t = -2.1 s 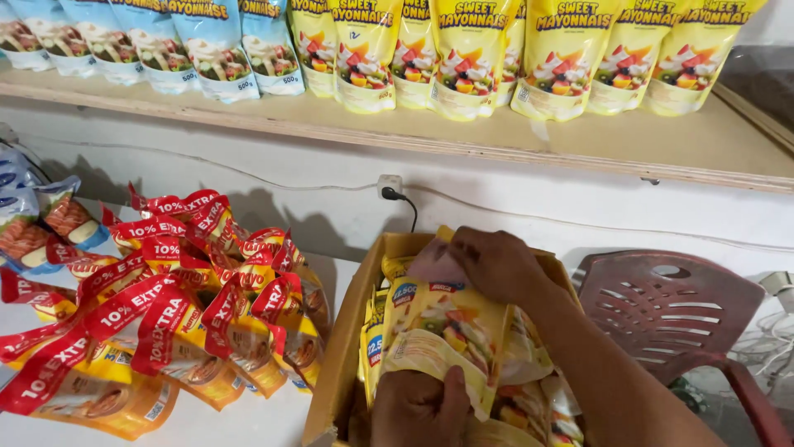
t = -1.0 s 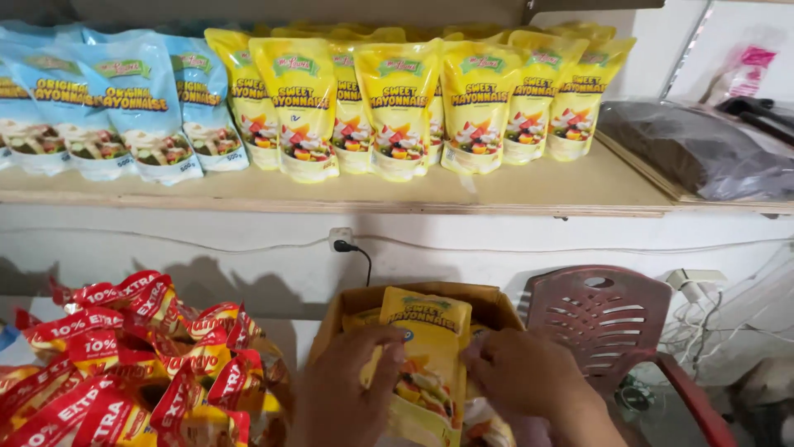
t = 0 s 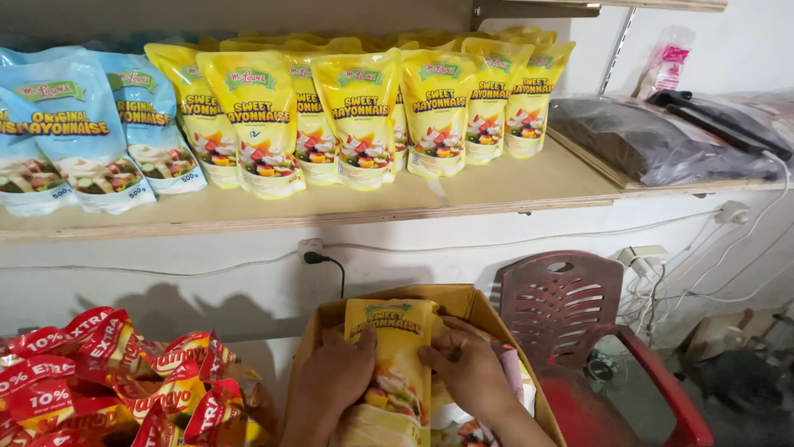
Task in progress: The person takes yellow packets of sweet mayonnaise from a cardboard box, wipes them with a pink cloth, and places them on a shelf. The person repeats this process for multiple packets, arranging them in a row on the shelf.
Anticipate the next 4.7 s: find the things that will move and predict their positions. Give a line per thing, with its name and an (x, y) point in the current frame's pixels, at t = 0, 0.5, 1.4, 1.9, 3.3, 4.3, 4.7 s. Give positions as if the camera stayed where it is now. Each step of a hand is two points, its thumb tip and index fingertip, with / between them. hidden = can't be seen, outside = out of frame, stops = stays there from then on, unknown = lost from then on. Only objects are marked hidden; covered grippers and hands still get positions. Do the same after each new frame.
yellow sweet mayonnaise packet: (390, 376) (413, 329) (463, 293) (513, 222) outside outside outside
left hand: (367, 334)/(353, 338) (365, 321)/(371, 322) (447, 319)/(435, 306) (507, 264)/(494, 238) outside outside outside
right hand: (424, 352)/(431, 359) (456, 305)/(447, 308) (508, 282)/(470, 281) (579, 192)/(555, 188) outside outside outside

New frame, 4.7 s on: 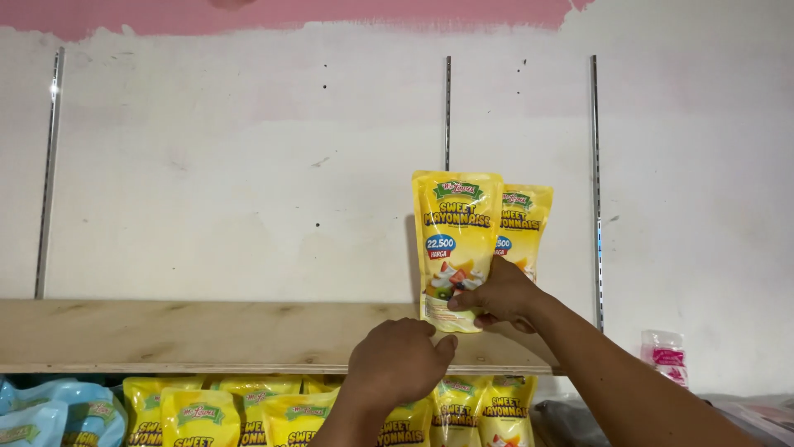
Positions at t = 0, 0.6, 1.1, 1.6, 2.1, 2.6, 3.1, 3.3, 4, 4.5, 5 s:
left hand: (451, 341)/(429, 338) (446, 336)/(429, 351) (434, 343)/(423, 360) (434, 341)/(423, 359) (431, 342)/(422, 359) (433, 343)/(421, 360) (431, 343)/(422, 358) (432, 342)/(422, 359) (433, 321)/(430, 319) outside/(417, 405) outside
right hand: (450, 305)/(458, 280) (441, 298)/(455, 292) (445, 293)/(414, 286) (444, 297)/(416, 302) (444, 291)/(417, 301) (452, 291)/(419, 299) (452, 290)/(418, 300) (455, 293)/(413, 295) (531, 305)/(530, 278) outside outside

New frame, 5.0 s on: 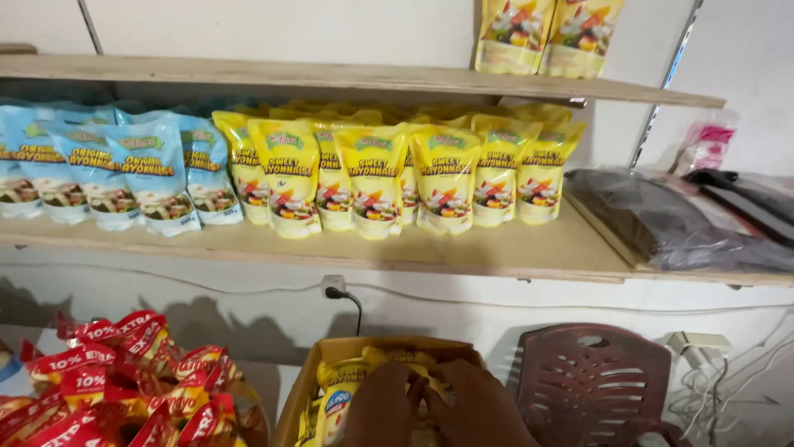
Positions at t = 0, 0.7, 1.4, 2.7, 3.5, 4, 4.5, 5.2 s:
yellow sweet mayonnaise packet: hidden (406, 411) (355, 415) outside (358, 440) (353, 424) (353, 430) (352, 440)
pink cloth: hidden (469, 397) (355, 419) (347, 398) outside outside (431, 405) (410, 391)
left hand: (423, 382)/(414, 378) outside/(409, 437) (319, 390)/(311, 413) outside outside outside outside (307, 444)/outside
right hand: (431, 390)/(434, 368) (465, 424)/(469, 407) (353, 421)/(361, 389) (353, 404)/(351, 393) outside outside/(360, 437) (435, 409)/(431, 394) (410, 385)/(404, 366)

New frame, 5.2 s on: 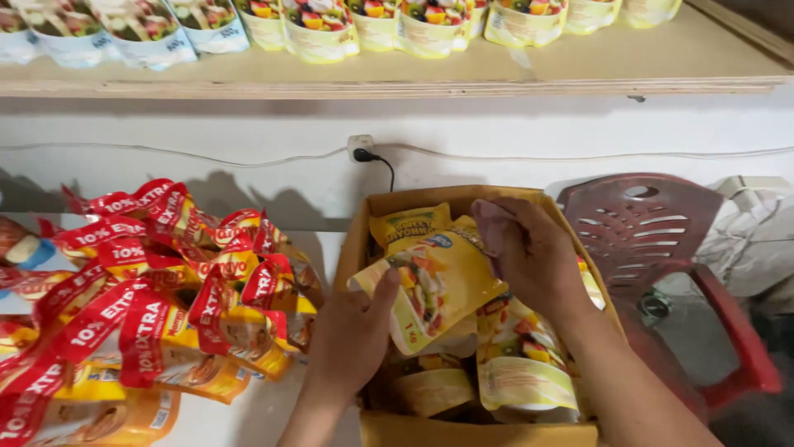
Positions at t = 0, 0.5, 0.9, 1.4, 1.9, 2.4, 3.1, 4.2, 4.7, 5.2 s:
yellow sweet mayonnaise packet: (437, 283) (436, 286) (439, 285) (429, 293) (430, 287) (444, 285) (464, 300) (456, 291) (455, 288) (462, 279)
pink cloth: (495, 232) (518, 222) (496, 235) (464, 257) (472, 244) (494, 225) (506, 212) (458, 253) (446, 245) (436, 238)
left hand: (391, 289)/(384, 311) (392, 291)/(388, 328) (392, 289)/(385, 333) (382, 295)/(389, 335) (386, 298)/(385, 339) (428, 327)/(414, 346) (419, 273)/(408, 284) (412, 279)/(405, 266) (424, 343)/(371, 273) (432, 319)/(420, 327)
right hand: (497, 226)/(486, 206) (512, 218)/(522, 209) (492, 234)/(498, 219) (464, 260)/(466, 249) (467, 231)/(474, 227) (487, 210)/(493, 218) (494, 209)/(493, 201) (462, 259)/(447, 241) (449, 271)/(442, 273) (433, 249)/(430, 245)

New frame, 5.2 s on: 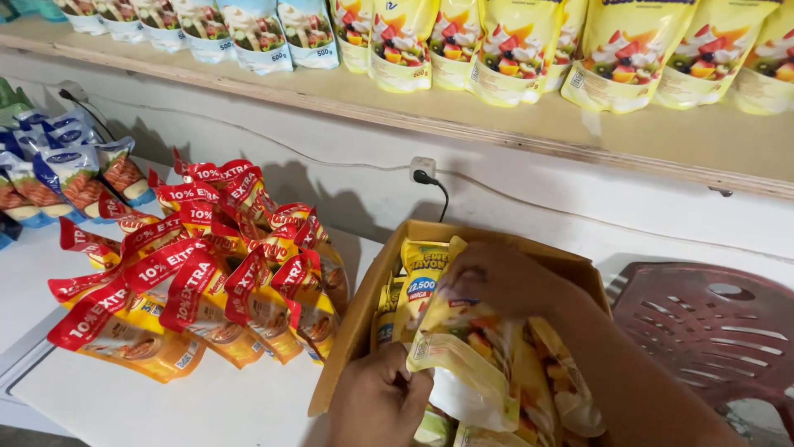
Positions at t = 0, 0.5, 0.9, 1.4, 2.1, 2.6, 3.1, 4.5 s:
yellow sweet mayonnaise packet: (466, 338) (467, 337) (464, 337) (469, 349) (469, 344) (478, 343) (479, 342) (533, 267)
pink cloth: (457, 288) (461, 252) (467, 266) (402, 283) (509, 263) (476, 277) (490, 275) (537, 228)
left hand: (426, 367)/(413, 371) (428, 378)/(439, 374) (422, 360)/(429, 367) (403, 357)/(407, 357) (460, 230)/(466, 241) (470, 251)/(466, 255) (462, 253)/(456, 252) (532, 187)/(528, 207)
right hand: (449, 297)/(449, 292) (459, 255)/(461, 251) (453, 273)/(451, 264) (460, 286)/(453, 287) (594, 248)/(577, 264) (491, 283)/(496, 259) (516, 270)/(513, 270) (603, 165)/(593, 177)

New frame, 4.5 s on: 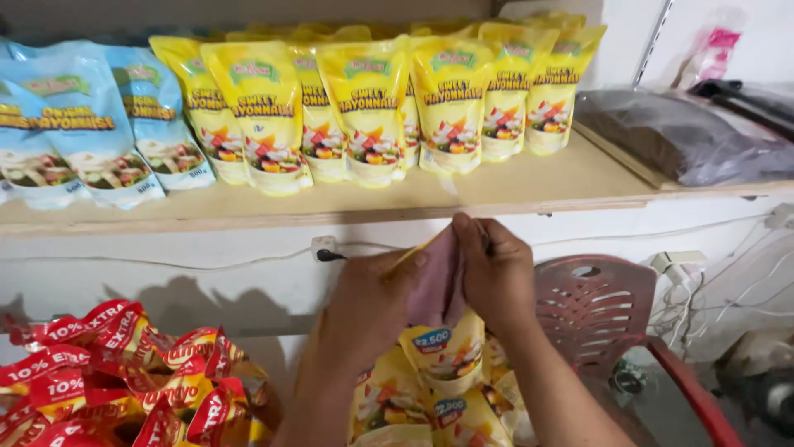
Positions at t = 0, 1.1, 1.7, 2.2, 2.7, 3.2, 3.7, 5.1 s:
yellow sweet mayonnaise packet: (444, 325) (462, 297) (447, 306) (436, 312) (423, 305) (409, 298) (422, 305) (444, 351)
pink cloth: (438, 283) hidden (491, 228) (456, 209) (449, 215) (455, 229) (453, 235) (450, 280)
left hand: (423, 254)/(425, 268) (396, 251)/(420, 237) (430, 270)/(435, 271) (402, 251)/(428, 241) (376, 258)/(392, 224) (368, 264)/(400, 236) (395, 277)/(410, 264) (398, 295)/(437, 291)
right hand: (467, 221)/(464, 229) (458, 268)/(459, 249) (470, 225)/(462, 235) (426, 288)/(434, 234) (442, 252)/(435, 219) (412, 284)/(416, 237) (421, 306)/(434, 258) (446, 291)/(434, 266)

